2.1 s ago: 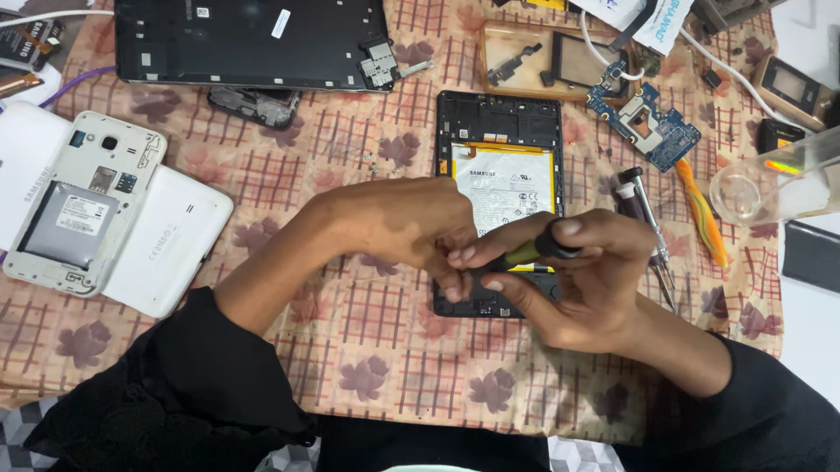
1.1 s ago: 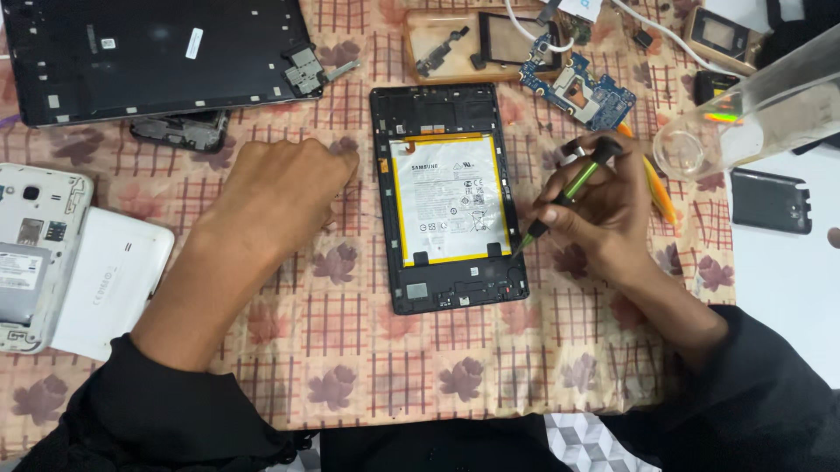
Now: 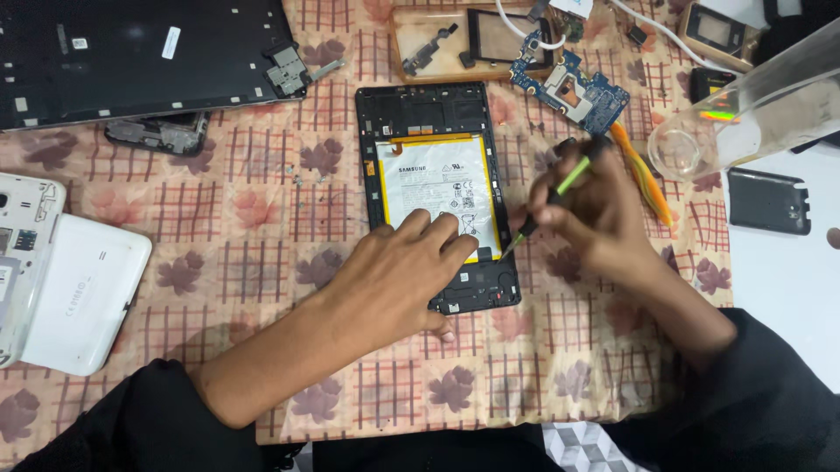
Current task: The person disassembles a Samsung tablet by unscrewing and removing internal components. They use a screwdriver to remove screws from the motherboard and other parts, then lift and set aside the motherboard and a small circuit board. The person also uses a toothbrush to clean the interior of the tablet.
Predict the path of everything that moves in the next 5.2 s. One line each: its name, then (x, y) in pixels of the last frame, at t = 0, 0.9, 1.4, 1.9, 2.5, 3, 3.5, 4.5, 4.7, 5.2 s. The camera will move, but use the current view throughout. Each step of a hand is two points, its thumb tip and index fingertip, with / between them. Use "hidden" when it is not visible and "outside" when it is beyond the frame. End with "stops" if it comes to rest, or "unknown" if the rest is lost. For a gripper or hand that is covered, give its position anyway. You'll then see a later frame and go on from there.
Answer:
green and black screwdriver: (554, 194) (570, 362) (577, 394) (563, 388) (554, 376) (554, 374) (554, 370) (528, 325) (520, 330) (539, 326)
black plastic cover strip: (475, 288) (475, 288) (475, 288) (475, 288) (475, 288) (475, 288) (475, 288) (475, 288) (456, 290) (464, 278)
left hand: (439, 335)/(461, 242) (453, 332)/(470, 243) (452, 334)/(469, 242) (452, 334)/(466, 244) (449, 338)/(469, 244) (438, 340)/(477, 245) (409, 339)/(473, 246) (404, 338)/(456, 226) (403, 337)/(458, 226) (412, 324)/(460, 229)
right hand: (540, 218)/(558, 184) (539, 374)/(552, 365) (529, 361)/(522, 340) (527, 349)/(525, 336) (511, 353)/(515, 339) (507, 382)/(515, 340) (507, 379)/(517, 338) (502, 320)/(502, 294) (502, 322)/(502, 305) (512, 318)/(519, 297)

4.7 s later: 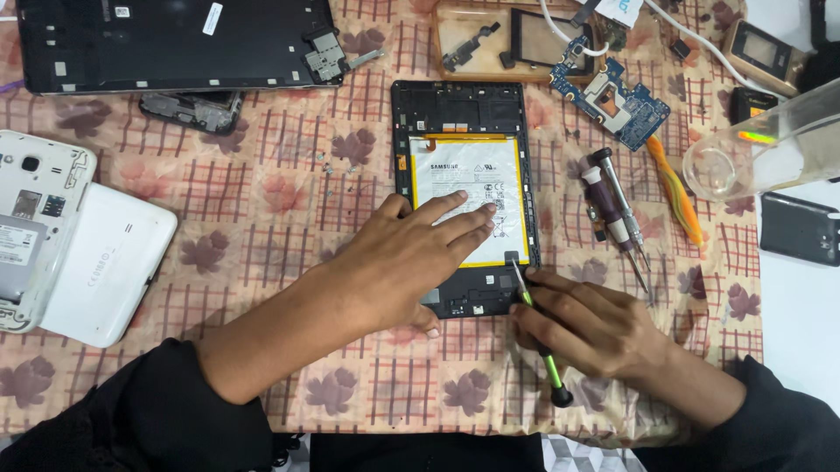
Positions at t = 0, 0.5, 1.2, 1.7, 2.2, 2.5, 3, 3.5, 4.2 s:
green and black screwdriver: (539, 336) (559, 336) (557, 326) (587, 324) (586, 309) (625, 298) (602, 253) (583, 257) (583, 257)
black plastic cover strip: (475, 290) (484, 279) (494, 257) (493, 250) (504, 256) (450, 189) (273, 112) (249, 103) (293, 86)
small narrow blue circuit board: hidden (495, 305) (486, 294) (507, 278) (513, 271) (477, 183) (306, 108) (269, 119) (296, 129)
left hand: (421, 332)/(486, 225) (431, 320)/(487, 229) (452, 290)/(478, 229) (440, 263)/(460, 225) (504, 271)/(492, 250) (440, 176)/(448, 176) (269, 86)/(257, 79) (227, 111)/(214, 85) (305, 102)/(290, 69)
right hand: (521, 326)/(523, 309) (532, 323)/(543, 303) (518, 320)/(516, 304) (526, 310)/(547, 295) (540, 286)/(544, 279) (556, 280)/(586, 255) (612, 255)/(583, 203) (617, 253)/(580, 205) (686, 175)/(687, 168)

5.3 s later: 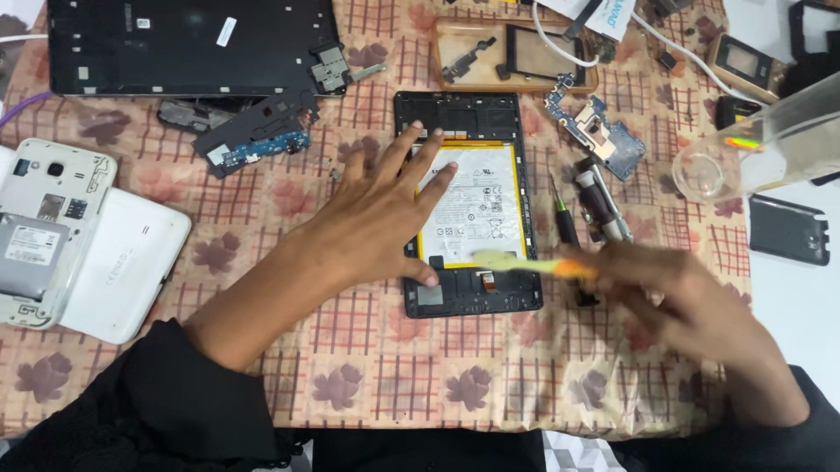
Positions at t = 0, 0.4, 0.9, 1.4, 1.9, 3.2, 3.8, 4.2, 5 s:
yellow and orange toothbrush: (562, 267) (529, 319) (504, 294) (493, 312) (519, 327) (589, 294) (566, 171) (536, 145) (464, 143)
left hand: (431, 289)/(445, 165) (421, 270)/(444, 173) (422, 269)/(447, 175) (422, 264)/(447, 175) (422, 264)/(447, 173) (420, 266)/(448, 175) stops
right hand: (620, 283)/(563, 256) (536, 344)/(521, 311) (523, 333)/(502, 301) (533, 335)/(495, 305) (557, 342)/(516, 312) (636, 328)/(599, 288) (595, 196)/(570, 161) (560, 185)/(542, 140) (505, 169)/(461, 139)

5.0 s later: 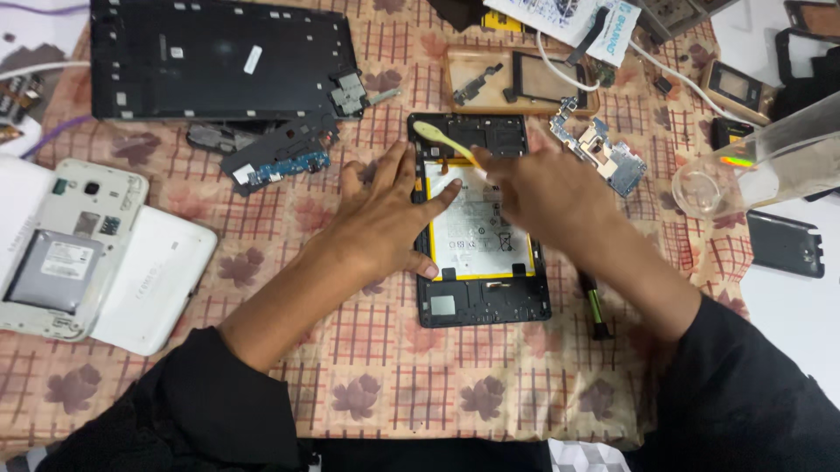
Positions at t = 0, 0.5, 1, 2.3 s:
yellow and orange toothbrush: (478, 160) (475, 174) (494, 160) (586, 152)
right hand: (516, 184)/(473, 157) (497, 191)/(464, 174) (514, 170)/(496, 166) (620, 169)/(589, 149)

